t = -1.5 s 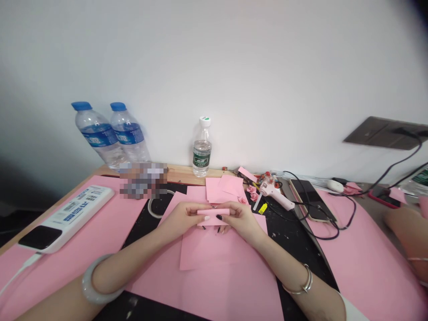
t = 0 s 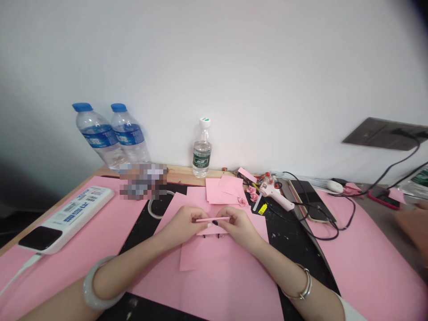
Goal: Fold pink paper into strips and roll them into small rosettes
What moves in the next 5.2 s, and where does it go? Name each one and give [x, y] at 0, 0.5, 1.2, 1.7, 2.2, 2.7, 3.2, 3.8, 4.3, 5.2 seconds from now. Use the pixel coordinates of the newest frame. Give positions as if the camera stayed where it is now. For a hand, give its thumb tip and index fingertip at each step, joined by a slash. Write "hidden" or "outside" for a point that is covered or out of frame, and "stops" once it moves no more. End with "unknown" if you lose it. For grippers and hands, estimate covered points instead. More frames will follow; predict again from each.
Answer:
small pink paper square: [212, 225] [213, 232] [212, 219] [209, 224] [214, 218] [214, 215] [212, 213] [212, 211] [211, 216] [213, 207]
left hand: [208, 224]/[205, 230] [210, 229]/[203, 234] [210, 217]/[205, 222] [209, 215]/[199, 223] [205, 208]/[194, 221] [216, 228]/[218, 207] [209, 221]/[215, 205] [205, 212]/[209, 222] [208, 208]/[208, 218] [208, 206]/[204, 214]
right hand: [214, 220]/[217, 222] [212, 225]/[224, 228] [218, 212]/[226, 217] [217, 217]/[224, 224] [223, 206]/[233, 217] [222, 209]/[220, 206] [216, 219]/[218, 205] [216, 223]/[217, 209] [219, 211]/[220, 216] [216, 217]/[219, 203]

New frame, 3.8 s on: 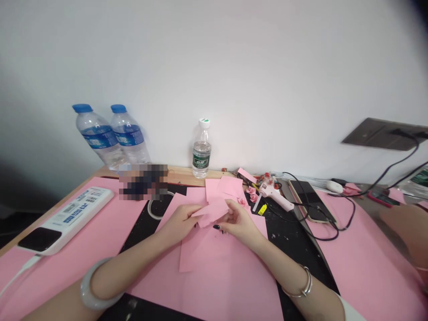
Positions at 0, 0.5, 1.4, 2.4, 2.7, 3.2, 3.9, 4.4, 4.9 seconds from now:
small pink paper square: [212, 212] [210, 217] [213, 208] [213, 220] [212, 219] [213, 226] [213, 237] [212, 227] [212, 218]
left hand: [205, 213]/[209, 223] [208, 209]/[208, 219] [207, 207]/[204, 215] [210, 215]/[213, 217] [206, 214]/[212, 211] [210, 216]/[212, 217] [213, 224]/[213, 228] [211, 216]/[200, 221] [202, 201]/[190, 218]
right hand: [215, 224]/[217, 210] [219, 212]/[219, 217] [216, 218]/[219, 204] [219, 212]/[218, 213] [223, 213]/[218, 209] [221, 212]/[222, 214] [214, 220]/[225, 231] [221, 210]/[234, 221] [230, 201]/[233, 215]

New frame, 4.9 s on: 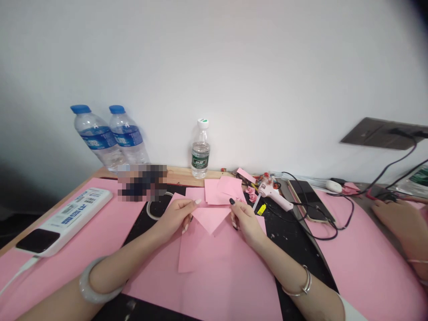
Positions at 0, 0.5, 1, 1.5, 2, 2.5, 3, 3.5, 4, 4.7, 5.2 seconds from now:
small pink paper square: [211, 218] [206, 211] [212, 218] [208, 209] [210, 219] [212, 214] [209, 206] [209, 197] [213, 200] [214, 206] [214, 217]
left hand: [200, 201]/[189, 218] [195, 196]/[186, 213] [202, 201]/[197, 220] [204, 204]/[200, 217] [207, 217]/[209, 209] [207, 211]/[206, 212] [203, 203]/[203, 202] [203, 207]/[200, 190] [203, 207]/[202, 218] [211, 215]/[212, 222] [219, 224]/[219, 216]
right hand: [229, 201]/[232, 215] [227, 222]/[215, 202] [224, 213]/[218, 214] [221, 210]/[219, 207] [218, 217]/[215, 209] [219, 212]/[221, 213] [225, 208]/[222, 204] [229, 203]/[229, 204] [224, 205]/[229, 214] [222, 209]/[220, 218] [218, 211]/[222, 232]

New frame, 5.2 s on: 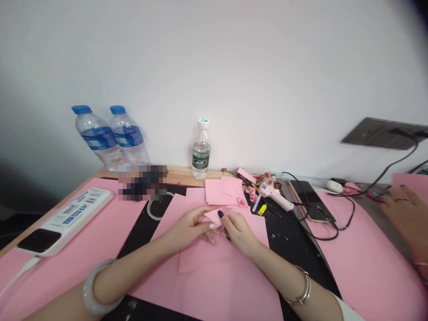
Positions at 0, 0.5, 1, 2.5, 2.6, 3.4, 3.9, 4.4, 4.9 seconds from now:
small pink paper square: [215, 217] [215, 204] [217, 207] [217, 212] [215, 213] [218, 212] [220, 210] [219, 211] [214, 208]
left hand: [220, 224]/[220, 216] [216, 212]/[208, 200] [211, 210]/[212, 220] [213, 211]/[210, 225] [211, 211]/[208, 229] [217, 213]/[217, 227] [218, 211]/[222, 221] [218, 210]/[220, 223] [216, 207]/[214, 215]
right hand: [219, 211]/[223, 232] [223, 207]/[228, 231] [225, 210]/[229, 234] [222, 213]/[227, 238] [220, 214]/[226, 237] [222, 214]/[222, 231] [223, 214]/[218, 222] [219, 216]/[218, 228] [221, 213]/[223, 226]

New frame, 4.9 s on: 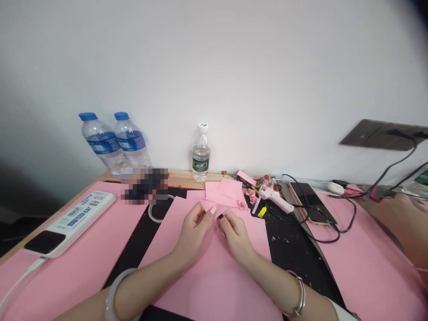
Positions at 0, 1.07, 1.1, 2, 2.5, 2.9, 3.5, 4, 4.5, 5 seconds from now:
small pink paper square: [214, 210] [217, 208] [217, 208] [217, 212] [220, 221] [220, 223] [222, 234] [222, 235] [218, 224] [215, 224]
left hand: [216, 209]/[214, 217] [218, 210]/[218, 214] [218, 210]/[218, 214] [217, 214]/[215, 221] [216, 227]/[217, 232] [219, 227]/[217, 230] [222, 232]/[215, 234] [224, 231]/[214, 234] [219, 213]/[214, 219] [223, 222]/[213, 232]
right hand: [221, 215]/[223, 228] [223, 208]/[227, 216] [223, 208]/[227, 216] [220, 210]/[224, 223] [217, 219]/[228, 225] [218, 218]/[227, 225] [218, 220]/[223, 226] [218, 219]/[223, 227] [224, 212]/[223, 223] [223, 214]/[229, 228]

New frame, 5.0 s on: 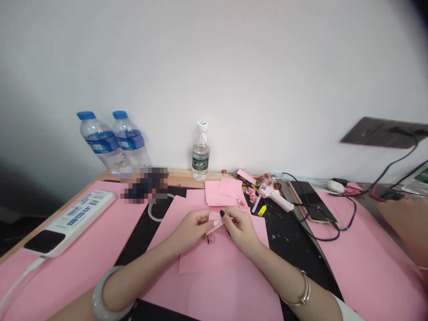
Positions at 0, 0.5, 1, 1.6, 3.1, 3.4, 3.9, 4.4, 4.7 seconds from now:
left hand: [222, 221]/[213, 231] [222, 225]/[217, 235] [221, 219]/[217, 229] [217, 211]/[213, 219] [213, 207]/[209, 218] [215, 211]/[211, 219] [217, 218]/[218, 214] [218, 222]/[218, 215] [219, 222]/[218, 220]
right hand: [223, 212]/[229, 227] [219, 217]/[227, 229] [223, 210]/[229, 226] [220, 217]/[228, 230] [216, 226]/[215, 212] [218, 224]/[214, 219] [214, 222]/[219, 226] [216, 215]/[226, 222] [217, 214]/[226, 220]

